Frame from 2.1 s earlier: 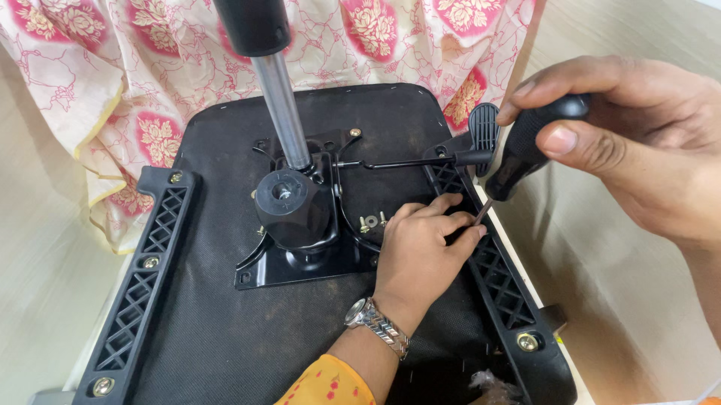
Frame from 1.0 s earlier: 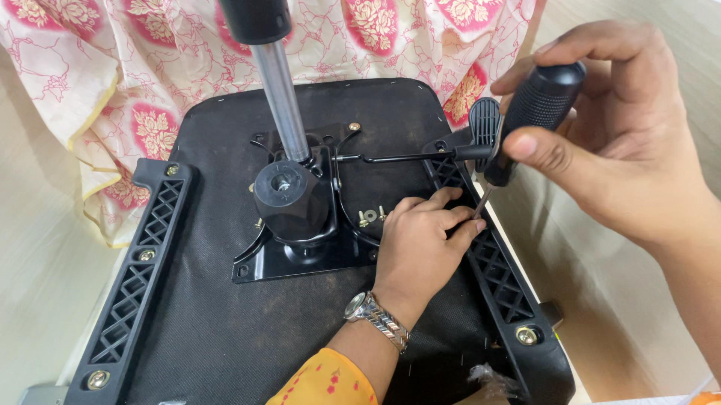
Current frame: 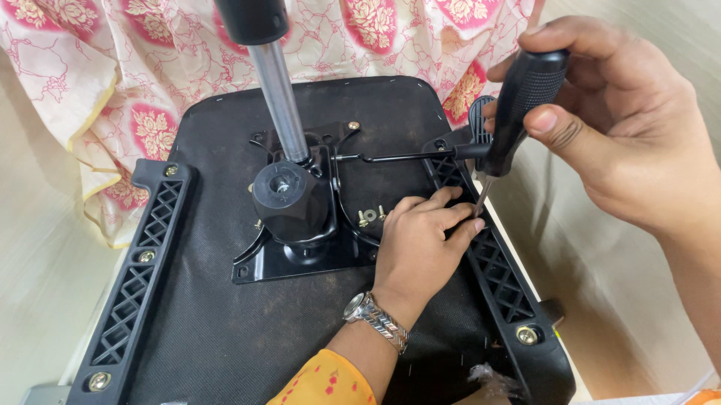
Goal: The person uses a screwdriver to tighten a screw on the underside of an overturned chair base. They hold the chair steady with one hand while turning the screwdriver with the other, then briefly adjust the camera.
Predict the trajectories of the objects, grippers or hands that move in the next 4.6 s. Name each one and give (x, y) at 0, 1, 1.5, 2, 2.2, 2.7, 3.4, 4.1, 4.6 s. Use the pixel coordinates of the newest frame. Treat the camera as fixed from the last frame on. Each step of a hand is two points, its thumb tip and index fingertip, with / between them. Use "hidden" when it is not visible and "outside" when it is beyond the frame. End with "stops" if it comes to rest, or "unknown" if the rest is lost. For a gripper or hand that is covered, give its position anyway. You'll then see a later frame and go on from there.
black-handled screwdriver: (517, 115) (513, 127) (511, 130) (523, 148) (520, 152) (537, 149) (574, 128) (549, 119) (544, 117)
right hand: (529, 112)/(533, 41) (531, 135)/(535, 66) (539, 127)/(526, 77) (523, 160)/(529, 109) (522, 158)/(518, 117) (549, 160)/(550, 97) (588, 114)/(604, 56) (551, 128)/(555, 73) (557, 112)/(572, 59)

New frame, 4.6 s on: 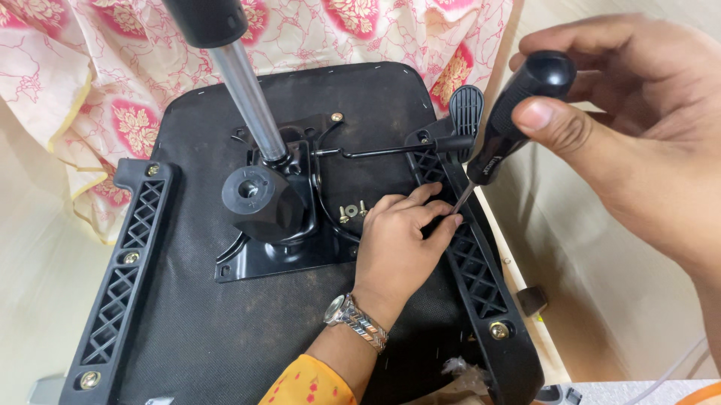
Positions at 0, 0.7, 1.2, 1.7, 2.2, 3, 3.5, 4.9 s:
black-handled screwdriver: (514, 116) (489, 136) (499, 133) (512, 118) (500, 123) stops
right hand: (526, 111)/(543, 52) (520, 116)/(496, 85) (513, 129)/(512, 87) (512, 125)/(520, 64) (523, 128)/(508, 72) (501, 136)/(511, 68) (512, 137)/(516, 72) (504, 133)/(513, 77)

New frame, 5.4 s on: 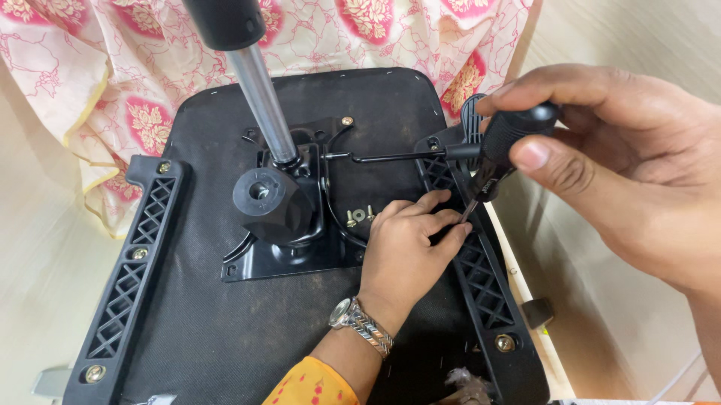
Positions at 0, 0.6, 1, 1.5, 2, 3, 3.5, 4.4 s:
black-handled screwdriver: (505, 146) (509, 140) (505, 135) (524, 117) (513, 125) (518, 125) (500, 135) (500, 149)
right hand: (523, 150)/(506, 108) (522, 134)/(519, 84) (499, 136)/(507, 87) (527, 112)/(532, 49) (516, 131)/(519, 75) (507, 136)/(527, 63) (509, 134)/(502, 83) (501, 164)/(507, 110)

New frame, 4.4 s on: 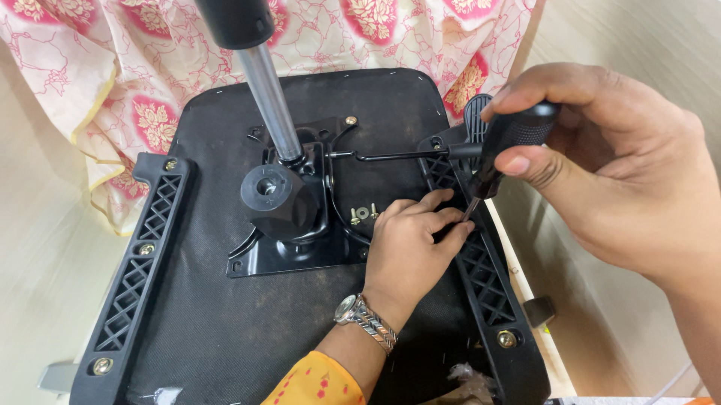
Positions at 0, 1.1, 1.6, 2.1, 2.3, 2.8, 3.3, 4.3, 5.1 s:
black-handled screwdriver: (505, 146) (516, 126) (515, 130) (529, 121) (525, 120) (520, 125) (511, 133) (526, 127) (522, 127)
right hand: (506, 160)/(511, 108) (517, 134)/(544, 66) (517, 134)/(528, 74) (512, 136)/(550, 62) (521, 127)/(548, 56) (506, 133)/(521, 64) (508, 142)/(516, 85) (520, 126)/(540, 73) (515, 125)/(525, 72)

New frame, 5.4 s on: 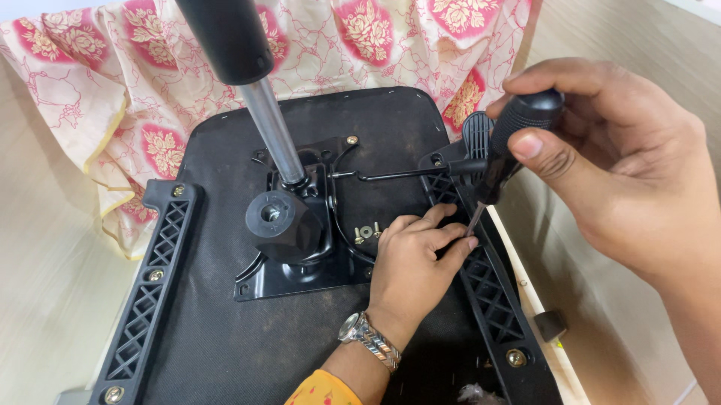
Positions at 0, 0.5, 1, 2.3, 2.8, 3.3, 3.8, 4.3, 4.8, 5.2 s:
black-handled screwdriver: (510, 145) (516, 140) (514, 142) (502, 142) (508, 136) (511, 148) (510, 146) (507, 162) (512, 142) (507, 147)
right hand: (515, 141)/(518, 85) (508, 141)/(525, 88) (500, 139)/(514, 88) (504, 143)/(503, 86) (515, 139)/(514, 80) (512, 144)/(506, 105) (517, 142)/(507, 96) (504, 159)/(496, 123) (520, 142)/(518, 93) (498, 159)/(508, 97)

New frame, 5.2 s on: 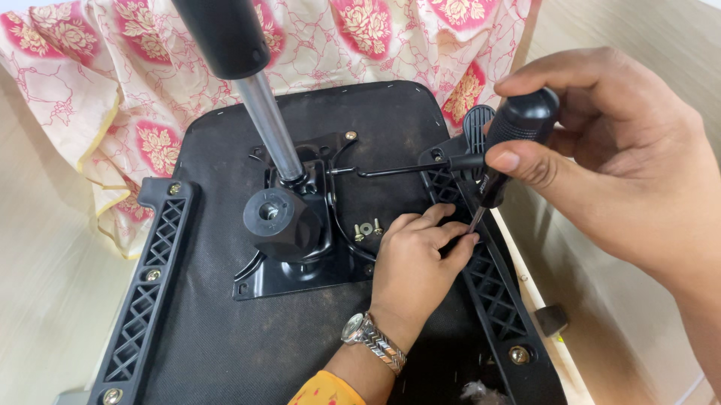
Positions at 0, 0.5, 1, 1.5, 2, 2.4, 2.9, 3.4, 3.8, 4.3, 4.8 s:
black-handled screwdriver: (511, 143) (534, 135) (516, 143) (515, 155) (536, 160) (547, 159) (548, 168) (519, 147) (540, 159) (543, 140) (525, 151)
left hand: (471, 238)/(466, 227) (473, 239)/(467, 229) (473, 240)/(467, 228) (472, 239)/(466, 229) (473, 240)/(471, 222) (477, 238)/(473, 222) (492, 230)/(492, 214) (481, 226)/(484, 215) (482, 230)/(486, 218) (496, 234)/(489, 218) (491, 225)/(489, 214)
right hand: (502, 155)/(513, 91) (501, 142)/(573, 66) (507, 147)/(507, 84) (522, 167)/(505, 124) (553, 117)/(538, 127) (586, 86)/(565, 140) (560, 84)/(543, 147) (562, 49)/(520, 107) (578, 49)/(555, 145) (588, 52)/(567, 106) (501, 105)/(531, 115)

